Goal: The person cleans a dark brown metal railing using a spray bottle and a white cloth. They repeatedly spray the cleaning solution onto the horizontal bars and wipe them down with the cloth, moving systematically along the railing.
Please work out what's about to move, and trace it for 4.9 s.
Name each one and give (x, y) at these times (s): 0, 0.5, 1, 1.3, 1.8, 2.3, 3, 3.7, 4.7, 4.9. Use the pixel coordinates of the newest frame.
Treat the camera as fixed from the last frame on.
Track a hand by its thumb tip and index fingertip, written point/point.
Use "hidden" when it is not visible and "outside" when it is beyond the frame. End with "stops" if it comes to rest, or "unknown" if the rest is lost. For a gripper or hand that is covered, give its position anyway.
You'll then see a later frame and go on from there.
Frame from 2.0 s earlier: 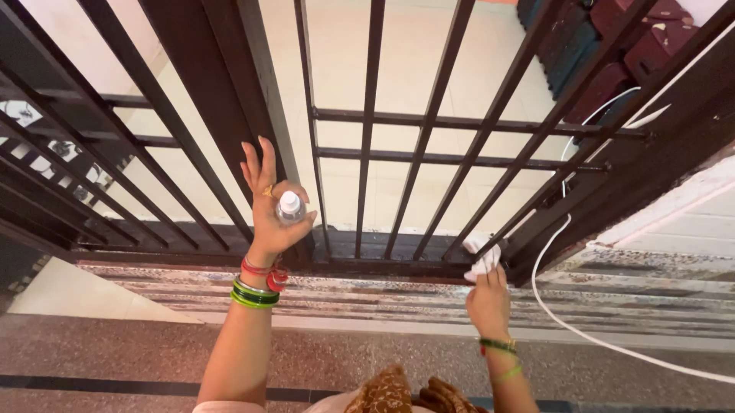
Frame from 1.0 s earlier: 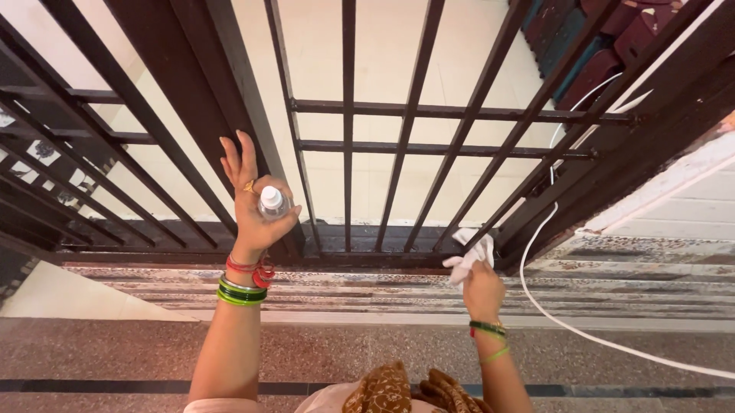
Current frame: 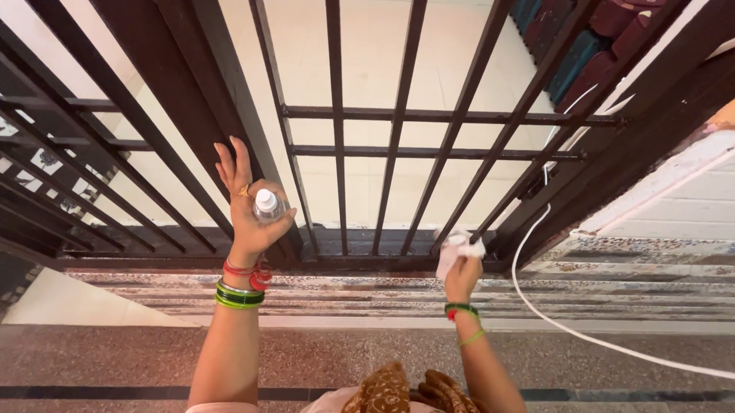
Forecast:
small clear spray bottle: (266, 206) (269, 208) (272, 210) (275, 209) (279, 209) (280, 206) (291, 222) (276, 220) stops
white cloth: (458, 252) (459, 218) (437, 235) (448, 274) (412, 248) (415, 247) (471, 271) (497, 252) (468, 242) (468, 240)
left hand: (291, 210)/(282, 210) (294, 212)/(284, 209) (296, 213)/(285, 210) (297, 213)/(288, 208) (300, 215)/(291, 207) (298, 211)/(290, 204) (308, 229)/(300, 227) (299, 226)/(292, 219) (298, 223)/(288, 193) (299, 222)/(293, 204)
right hand: (462, 252)/(461, 246) (461, 221)/(469, 204) (442, 235)/(440, 227) (449, 280)/(453, 268) (406, 272)/(411, 265) (412, 273)/(416, 262) (483, 266)/(486, 257) (498, 249)/(514, 249) (461, 262)/(470, 258) (465, 259)/(473, 248)

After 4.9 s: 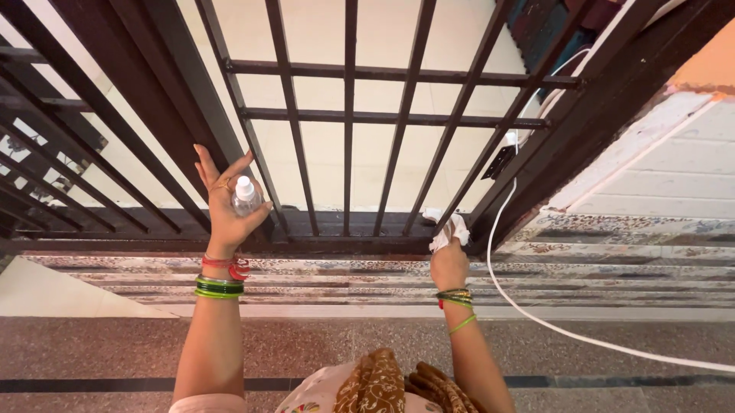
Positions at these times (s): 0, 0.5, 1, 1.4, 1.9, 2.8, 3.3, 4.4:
white cloth: (447, 229) (517, 240) (466, 231) (466, 241) (466, 236) (433, 246) (337, 227) (438, 234)
left hand: (270, 204)/(264, 185) (269, 203)/(265, 181) (268, 204)/(260, 174) (265, 207)/(262, 180) (264, 205)/(260, 190) (268, 207)/(260, 201) (269, 209)/(259, 205) (272, 213)/(261, 208)
right hand: (443, 248)/(452, 238) (495, 244)/(511, 235) (460, 250)/(458, 237) (459, 263)/(460, 244) (457, 256)/(462, 238) (407, 265)/(416, 239) (334, 268)/(329, 236) (405, 255)/(432, 227)

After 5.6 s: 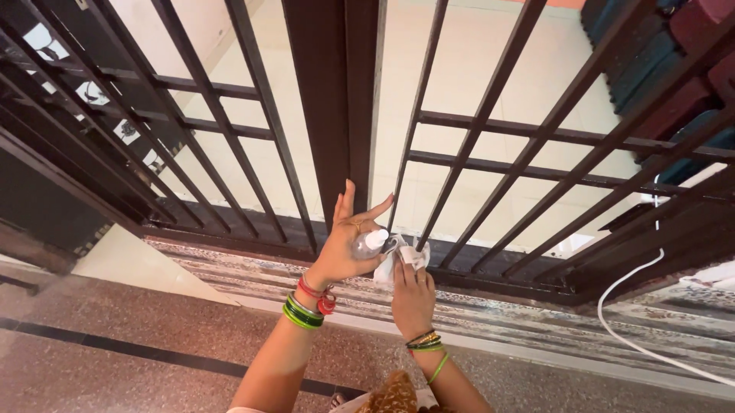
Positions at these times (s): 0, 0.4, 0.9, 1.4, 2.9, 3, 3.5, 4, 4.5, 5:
small clear spray bottle: (369, 243) (369, 245) (362, 240) (358, 242) (351, 250) stops
white cloth: (403, 258) (398, 264) (396, 215) (384, 188) (415, 216) (407, 235) (474, 266) (463, 207) (473, 273) (519, 208)
left hand: (381, 258)/(379, 246) (381, 261)/(379, 252) (378, 259)/(370, 250) (377, 259)/(381, 221) (369, 263)/(359, 257) stops
right hand: (401, 285)/(401, 257) (396, 282)/(395, 259) (401, 234)/(409, 191) (388, 195)/(394, 165) (421, 226)/(418, 208) (410, 241)/(412, 224) (460, 282)/(480, 265) (469, 209)/(462, 203) (476, 283)/(478, 266) (526, 218)/(507, 221)

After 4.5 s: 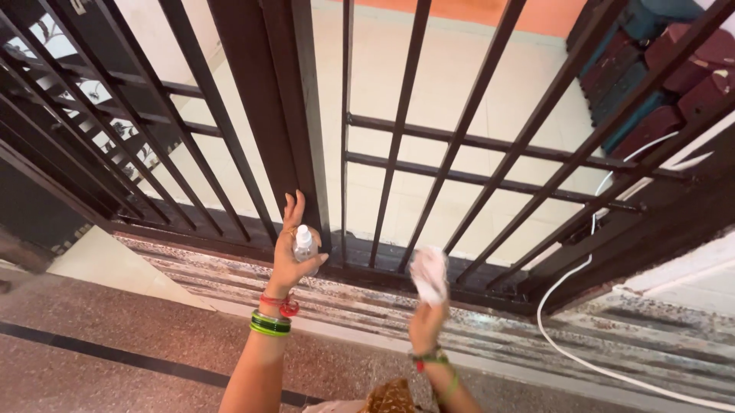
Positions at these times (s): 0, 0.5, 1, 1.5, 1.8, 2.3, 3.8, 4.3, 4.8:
small clear spray bottle: (304, 245) (307, 248) (307, 246) (304, 247) (304, 246) (305, 248) (303, 244) (389, 322) (416, 325)
white cloth: (430, 274) (469, 211) (432, 257) (482, 259) (516, 210) (458, 268) (485, 280) (396, 286) (429, 280)
left hand: (324, 256)/(314, 251) (326, 257)/(316, 252) (328, 255)/(318, 249) (325, 257)/(317, 251) (325, 254)/(316, 249) (326, 254)/(317, 249) (324, 252)/(315, 247) (401, 335)/(408, 293) (413, 336)/(418, 290)
right hand: (432, 284)/(435, 267) (476, 221)/(459, 224) (440, 261)/(435, 248) (480, 275)/(479, 271) (523, 215)/(515, 207) (464, 269)/(462, 261) (484, 292)/(503, 273) (395, 353)/(386, 288) (408, 341)/(425, 289)

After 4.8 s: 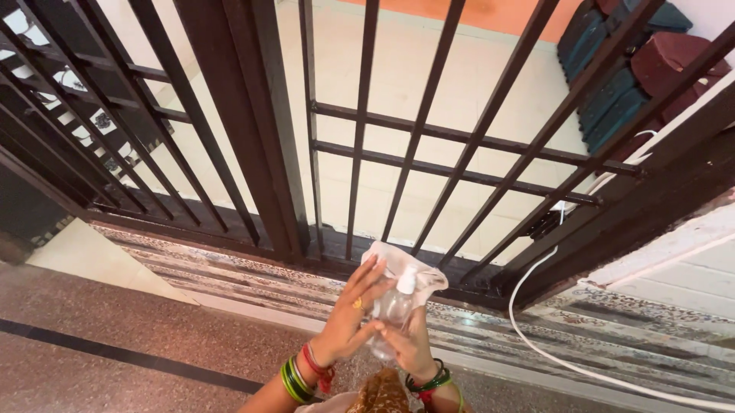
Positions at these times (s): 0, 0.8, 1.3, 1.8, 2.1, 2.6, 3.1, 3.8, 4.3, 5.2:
small clear spray bottle: (393, 312) (432, 316) (499, 225) (496, 219) (495, 220) (497, 218) (496, 219) (496, 220) (491, 221) (485, 223)
white cloth: (407, 268) (304, 216) (306, 164) (302, 156) (293, 157) (307, 205) (335, 154) (343, 188) (338, 245) (334, 203)
left hand: (387, 321)/(395, 277) (279, 225)/(278, 214) (330, 183)/(325, 155) (332, 165)/(326, 154) (320, 172)/(312, 146) (320, 222)/(321, 200) (368, 169)/(328, 130) (355, 189)/(320, 167) (344, 248)/(321, 228) (351, 195)/(315, 181)
right hand: (385, 328)/(405, 278) (423, 313)/(452, 265) (471, 215)/(512, 199) (478, 208)/(501, 200) (476, 209)/(500, 202) (478, 208)/(502, 200) (476, 208)/(501, 200) (477, 209)/(498, 202) stops

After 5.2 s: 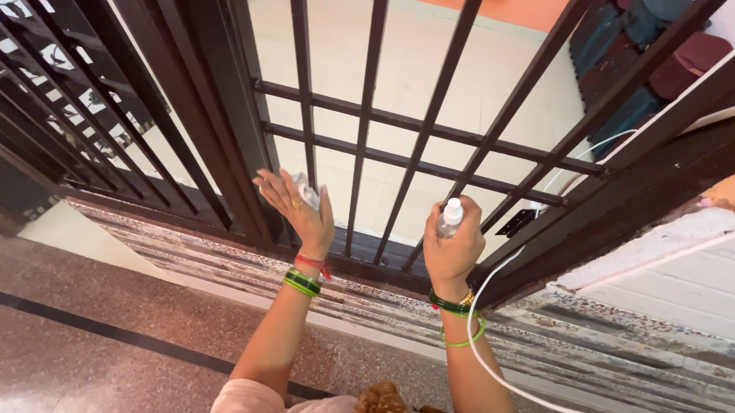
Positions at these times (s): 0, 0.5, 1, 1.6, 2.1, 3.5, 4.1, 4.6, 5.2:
white cloth: (303, 192) (310, 238) (264, 174) (297, 216) (288, 181) (343, 143) (347, 246) (370, 215) (400, 202)
left hand: (323, 185)/(281, 168) (321, 241)/(295, 221) (284, 187)/(234, 168) (311, 218)/(282, 196) (309, 182)/(274, 155) (371, 169)/(362, 132) (354, 258)/(375, 245) (370, 243)/(361, 222) (400, 229)/(423, 212)

